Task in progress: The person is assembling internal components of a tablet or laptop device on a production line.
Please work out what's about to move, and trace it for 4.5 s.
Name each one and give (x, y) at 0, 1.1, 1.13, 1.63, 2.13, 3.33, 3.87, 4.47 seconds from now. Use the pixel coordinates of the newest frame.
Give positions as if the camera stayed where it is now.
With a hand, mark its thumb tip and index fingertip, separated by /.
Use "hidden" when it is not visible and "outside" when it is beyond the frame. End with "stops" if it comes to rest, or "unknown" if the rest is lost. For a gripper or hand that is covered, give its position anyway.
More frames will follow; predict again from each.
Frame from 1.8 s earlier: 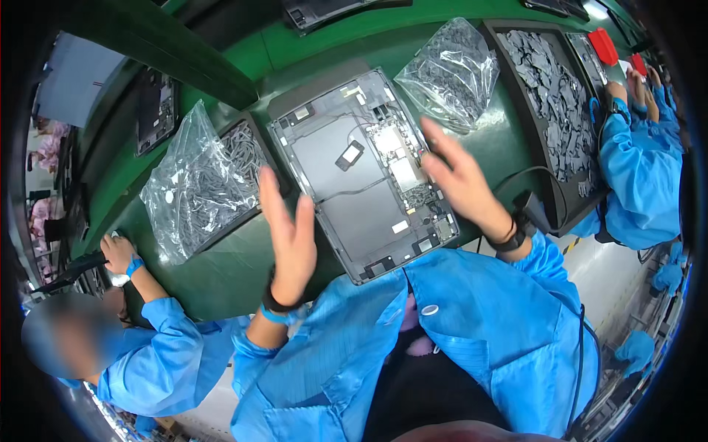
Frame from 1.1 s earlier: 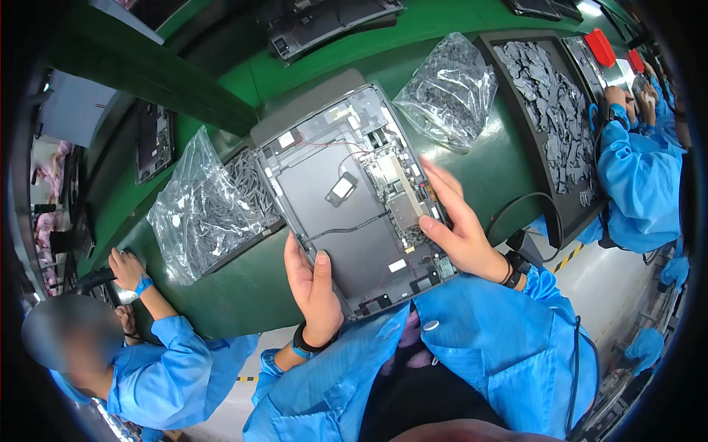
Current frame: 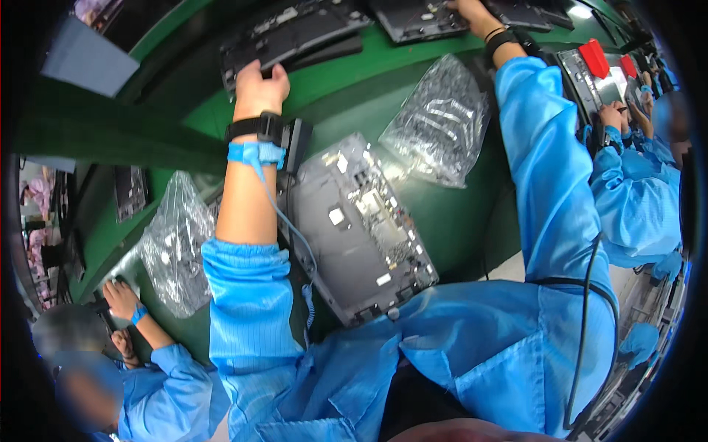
open gray tablet chassis: (356, 230) (351, 291) (345, 303) (325, 84) (269, 49) (206, 127) stops
open gray tablet chassis: (293, 36) (341, 235) (340, 255) (307, 298) (349, 253) (353, 243) stops
open gray tablet chassis: (420, 17) (369, 68) stops
left hand: (256, 71)/(245, 73) (212, 246)/(236, 212) (216, 270)/(238, 234) (216, 305)/(231, 280) (275, 228)/(300, 220) (226, 254)/(219, 241) (225, 248)/(220, 245) (217, 244)/(214, 239)
right hand: (431, 2)/(426, 1) (401, 252)/(409, 227) (401, 252)/(408, 227) (368, 66)/(364, 48) (290, 26)/(298, 26) (431, 169)/(430, 162) (435, 178)/(434, 174) (434, 165)/(435, 165)

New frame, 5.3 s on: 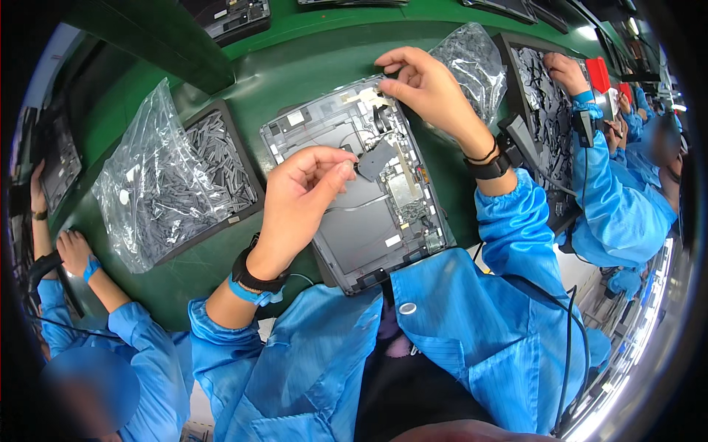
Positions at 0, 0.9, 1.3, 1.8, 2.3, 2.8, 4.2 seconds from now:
small gray plastic strip: (355, 164) (347, 153) (344, 147) (361, 146) (347, 87) (358, 83) (355, 85)
left hand: (346, 167)/(350, 158) (335, 150)/(344, 150) (333, 150)/(342, 136) (348, 151)/(341, 117) (335, 94)/(334, 85) (344, 87)/(343, 79) (348, 92)/(343, 90)
right hand: (385, 83)/(384, 71) (390, 91)/(390, 82) (389, 86)/(385, 70) (384, 139)/(380, 126) (416, 65)/(404, 58) (388, 88)/(384, 83) (370, 89)/(376, 81)

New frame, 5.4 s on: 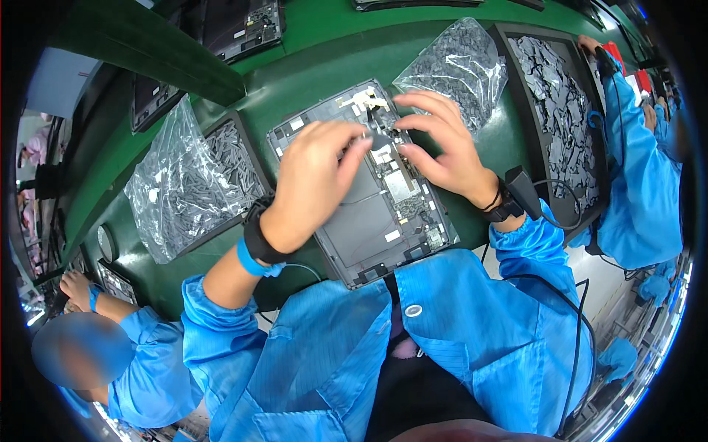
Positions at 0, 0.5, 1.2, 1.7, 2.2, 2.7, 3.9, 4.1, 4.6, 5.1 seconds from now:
open gray tablet chassis: (363, 185) (363, 185) (363, 185) (363, 185) (363, 185) (363, 185) (343, 73) (344, 17) (298, 19) (298, 19)
open gray tablet chassis: (418, 3) (418, 3) (418, 3) (418, 3) (418, 3) (418, 3) outside outside (444, 19) (343, 189)
flat gray plastic cover plate: (378, 141) (366, 123) (365, 108) (368, 94) (369, 93) (371, 94) hidden hidden hidden hidden
left hand: (367, 148)/(363, 137) (361, 115)/(358, 114) (363, 102)/(353, 87) (346, 89)/(347, 83) (350, 91)/(352, 84) (309, 184)/(280, 134) (300, 88)/(316, 86) (296, 26)/(314, 28) (262, 0)/(274, 17) (279, 188)/(273, 160)
right hand: (400, 152)/(396, 133) (393, 89)/(406, 90) (392, 141)/(376, 123) (393, 124)/(381, 111) (397, 123)/(380, 107) (428, 148)/(416, 108) outside outside (503, 76)/(502, 57) (468, 120)/(467, 106)

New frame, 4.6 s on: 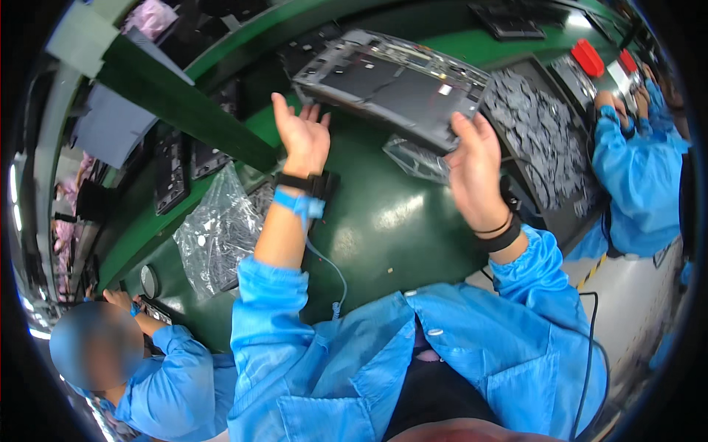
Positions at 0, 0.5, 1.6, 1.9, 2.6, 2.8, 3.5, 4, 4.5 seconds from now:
open gray tablet chassis: (393, 88) (355, 232) (367, 232) stops
small gray plastic strip: hidden hidden hidden hidden hidden (275, 214) (318, 217) (349, 208) (353, 191)
left hand: (282, 90)/(293, 101) (305, 231)/(301, 213) (357, 177)/(357, 151) (371, 229)/(374, 198) (267, 223)/(265, 216) (274, 220)/(271, 212) (311, 224)/(309, 218) (338, 212)/(339, 210) (343, 193)/(343, 191)
right hand: (455, 115)/(459, 100) (449, 161)/(447, 149) (425, 157)/(422, 151) (429, 157)/(425, 152) (422, 153)/(422, 147) (409, 143)/(409, 137) (378, 153)/(383, 149) (365, 169)/(359, 161) (363, 187)/(363, 179)

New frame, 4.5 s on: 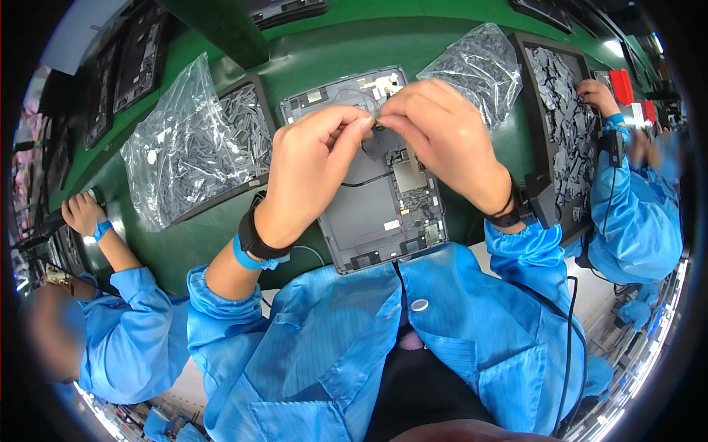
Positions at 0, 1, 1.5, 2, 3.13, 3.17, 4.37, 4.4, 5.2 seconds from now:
open gray tablet chassis: (367, 171) (367, 171) (367, 171) (367, 171) (367, 171) (367, 171) (367, 171) (367, 171) outside
flat gray plastic cover plate: (384, 141) (384, 141) (384, 141) (384, 141) (389, 87) (389, 86) (391, 84) (391, 84) hidden
small gray plastic strip: (375, 120) (375, 73) (375, 73) (376, 74) hidden hidden hidden hidden hidden
left hand: (361, 119)/(359, 116) (368, 76)/(362, 74) (364, 79)/(361, 75) (364, 82)/(360, 77) (370, 68)/(371, 59) (365, 61)/(367, 50) (327, 212)/(298, 161) (325, 216)/(302, 171) (330, 145)/(330, 117)
right hand: (390, 118)/(396, 109) (387, 74)/(391, 68) (391, 76)/(396, 74) (387, 77)/(395, 73) (414, 118)/(403, 99) (413, 114)/(403, 96) (441, 171)/(449, 127) (437, 181)/(444, 136) outside

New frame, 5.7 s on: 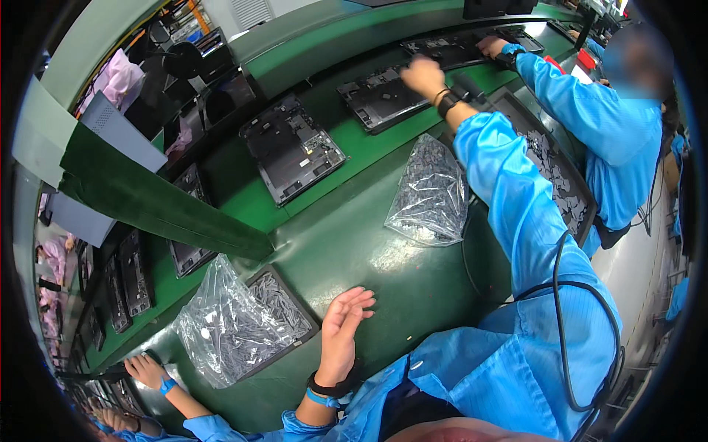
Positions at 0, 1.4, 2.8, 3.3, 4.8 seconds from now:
open gray tablet chassis: (384, 97) (382, 312) (383, 306) stops
left hand: (358, 307)/(359, 288) (331, 303)/(331, 292) (342, 305)/(339, 291) (274, 311)/(268, 306) (366, 296)/(362, 279)
right hand: (400, 76)/(409, 74) (434, 222)/(433, 219) (387, 216)/(387, 210) (390, 216)/(386, 209) (390, 221)/(383, 211)

